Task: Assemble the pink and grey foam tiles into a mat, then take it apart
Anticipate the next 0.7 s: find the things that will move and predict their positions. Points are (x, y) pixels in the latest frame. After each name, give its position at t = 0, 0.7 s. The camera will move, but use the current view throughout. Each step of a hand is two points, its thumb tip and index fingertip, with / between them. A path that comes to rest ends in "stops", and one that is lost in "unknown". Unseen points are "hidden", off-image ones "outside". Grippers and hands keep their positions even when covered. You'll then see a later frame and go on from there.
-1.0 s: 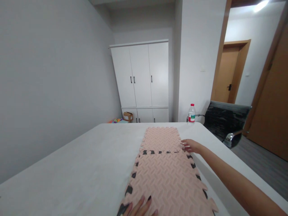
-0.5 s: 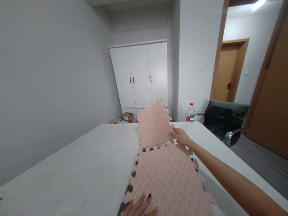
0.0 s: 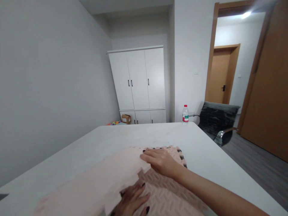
pink foam tile: (92, 183) (160, 182)
left hand: (145, 206)/(150, 195) (123, 199)/(121, 188)
right hand: (149, 161)/(141, 158) (198, 190)/(194, 182)

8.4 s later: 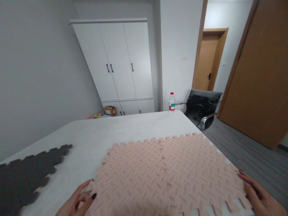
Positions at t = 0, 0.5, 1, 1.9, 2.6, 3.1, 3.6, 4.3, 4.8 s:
grey foam tile: (22, 177) (22, 177) (22, 177) (22, 177) (22, 177) outside (82, 122) (178, 122) (174, 125)
right hand: (245, 186)/(240, 176) (245, 186)/(240, 177) (229, 168)/(227, 160) (148, 150)/(151, 140) (153, 164)/(153, 150) (155, 167)/(157, 152) (172, 145)/(168, 143) (201, 123)/(199, 122) (196, 129)/(195, 127)

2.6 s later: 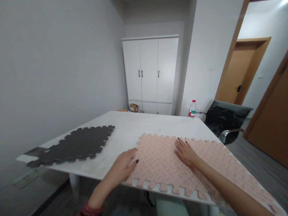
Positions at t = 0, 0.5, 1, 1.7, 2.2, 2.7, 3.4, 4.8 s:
grey foam tile: (79, 144) (75, 144) (124, 111) (197, 127) (193, 129) (193, 128) (192, 127) (195, 126)
left hand: (135, 160)/(137, 151) (100, 152)/(92, 159) (122, 121)/(120, 121) (185, 129)/(184, 128) (185, 133)/(181, 131) (184, 133)/(182, 131) (188, 137)/(188, 133) unknown
right hand: (176, 150)/(176, 142) (177, 152)/(178, 144) (194, 139)/(188, 139) (221, 131)/(220, 130) (215, 136)/(214, 135) (215, 136)/(213, 136) (203, 130)/(206, 129) (199, 133)/(203, 130)

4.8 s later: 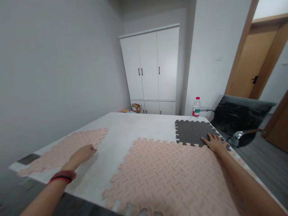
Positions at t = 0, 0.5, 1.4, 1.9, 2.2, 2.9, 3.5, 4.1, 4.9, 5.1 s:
pink foam tile: (70, 149) (73, 148) (159, 128) (159, 129) (159, 129) (159, 127) stops
right hand: (203, 138)/(209, 133) (204, 137)/(209, 134) (203, 137)/(209, 133) (203, 137)/(209, 133) (192, 135)/(193, 134) (176, 137)/(178, 129) (177, 135)/(179, 134) (174, 136)/(175, 131) (166, 131)/(170, 125) (162, 132)/(167, 127)

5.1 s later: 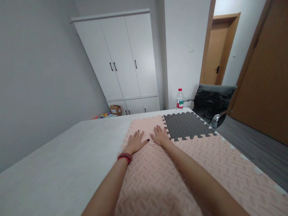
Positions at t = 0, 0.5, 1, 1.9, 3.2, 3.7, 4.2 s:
left hand: (148, 140)/(144, 132) (152, 142)/(144, 132) (137, 134)/(133, 130) (165, 122)/(164, 118) (170, 120)/(168, 117) (170, 132)/(169, 126) (172, 133)/(172, 128)
right hand: (151, 133)/(155, 127) (158, 125)/(158, 123) (208, 127)/(207, 124) (204, 126)/(206, 123) (204, 125)/(207, 121) (206, 126)/(209, 122) (207, 125)/(210, 123)

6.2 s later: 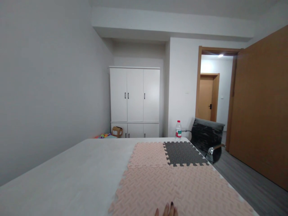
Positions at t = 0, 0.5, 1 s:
pink foam tile: (205, 189) (196, 183) (181, 175)
grey foam tile: (184, 153) (176, 147) (166, 138)

